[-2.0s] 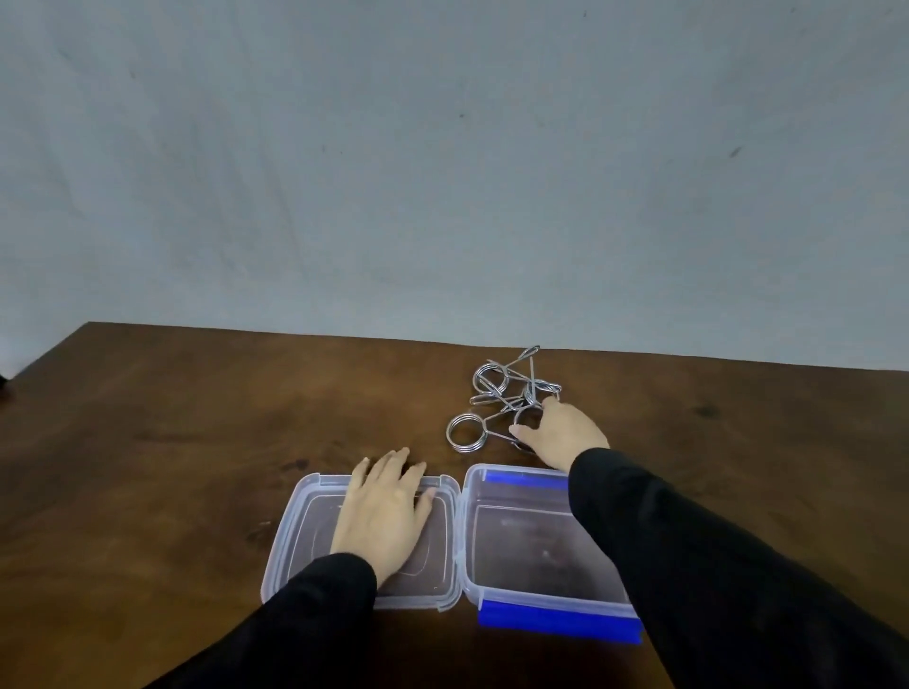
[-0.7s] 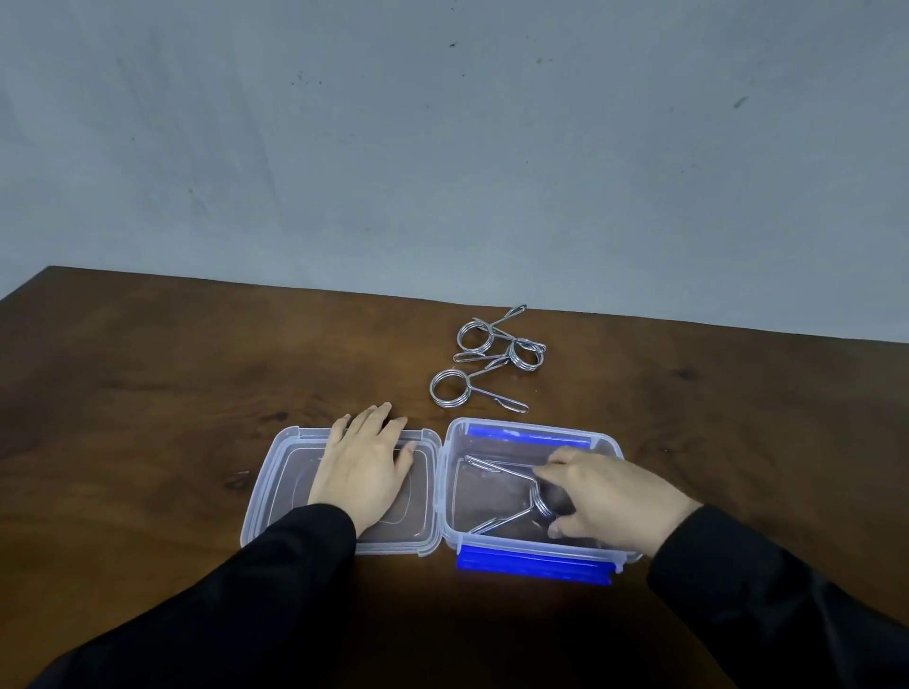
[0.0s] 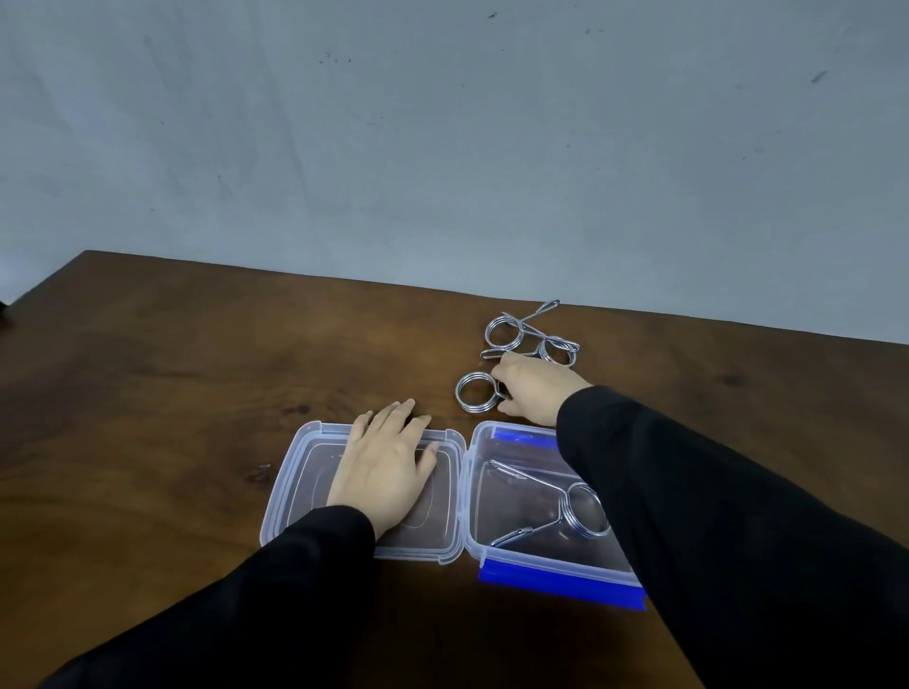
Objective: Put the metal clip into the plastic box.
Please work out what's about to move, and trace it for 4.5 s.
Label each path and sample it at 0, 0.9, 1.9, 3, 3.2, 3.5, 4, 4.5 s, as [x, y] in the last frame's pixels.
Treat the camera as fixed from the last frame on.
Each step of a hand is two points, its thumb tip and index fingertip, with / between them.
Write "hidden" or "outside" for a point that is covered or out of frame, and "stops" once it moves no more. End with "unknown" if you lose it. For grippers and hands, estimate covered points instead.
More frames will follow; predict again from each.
metal spring clip: [493, 392] [539, 501] stops
metal spring clip: [518, 330] [518, 330] [518, 330] [514, 328] [520, 308] [568, 287] [596, 432] [587, 489]
right hand: [501, 400]/[502, 386] [537, 521]/[546, 495] [543, 459]/[546, 446] [512, 347]/[492, 309] [519, 326]/[506, 289] [551, 258]/[553, 244] [621, 399]/[621, 422] [618, 487]/[602, 464]

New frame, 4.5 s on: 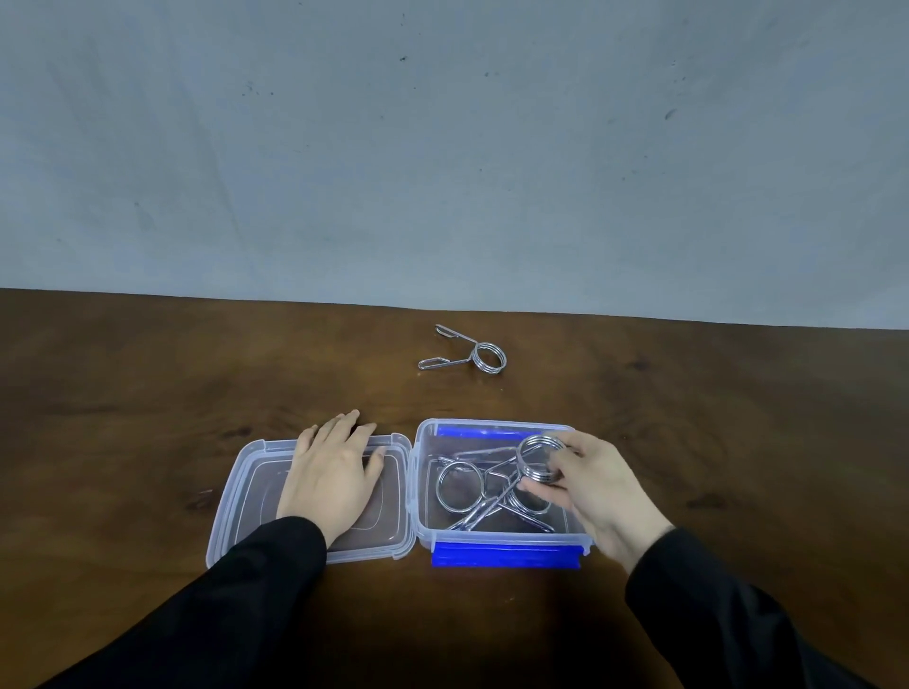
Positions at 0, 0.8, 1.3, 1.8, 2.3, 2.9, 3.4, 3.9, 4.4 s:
metal spring clip: [521, 467] [527, 493] [527, 493] [527, 493] [527, 493] [527, 493] hidden hidden hidden
metal spring clip: [472, 354] [472, 354] [472, 354] [466, 360] [511, 377] [493, 454] [492, 478] [483, 487] [477, 499]
left hand: [377, 444]/[367, 430] [376, 445]/[367, 430] [377, 443]/[368, 427] [378, 443]/[369, 427] [410, 411]/[405, 377] [469, 429]/[463, 464] [497, 493]/[488, 432] [469, 503]/[461, 452] [401, 482]/[398, 488]
right hand: [548, 463]/[533, 445] [546, 456]/[556, 468] [491, 365]/[502, 354] [468, 373]/[469, 341] [498, 359]/[491, 374] [511, 501]/[508, 394] [501, 498]/[492, 458] [493, 514]/[486, 454] [510, 484]/[514, 493]

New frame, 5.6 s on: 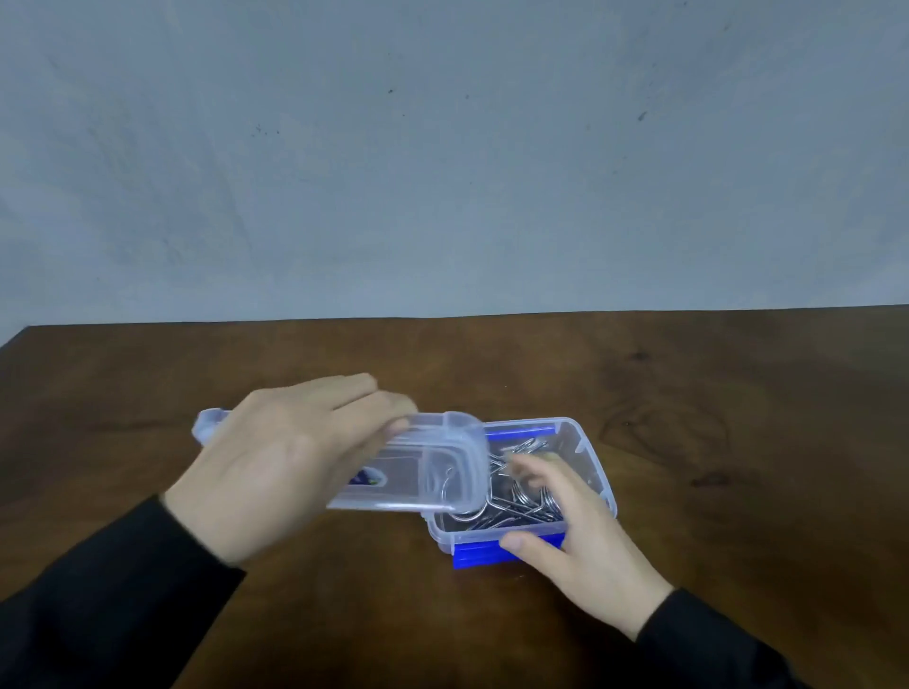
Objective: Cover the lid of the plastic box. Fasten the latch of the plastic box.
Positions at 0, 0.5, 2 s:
clear plastic box lid: [348, 462] [520, 433] [506, 471]
left hand: [387, 413]/[397, 423] [451, 410]/[452, 399] [498, 587]/[488, 497]
right hand: [500, 532]/[496, 466] [601, 424]/[588, 400] [512, 416]/[533, 436]

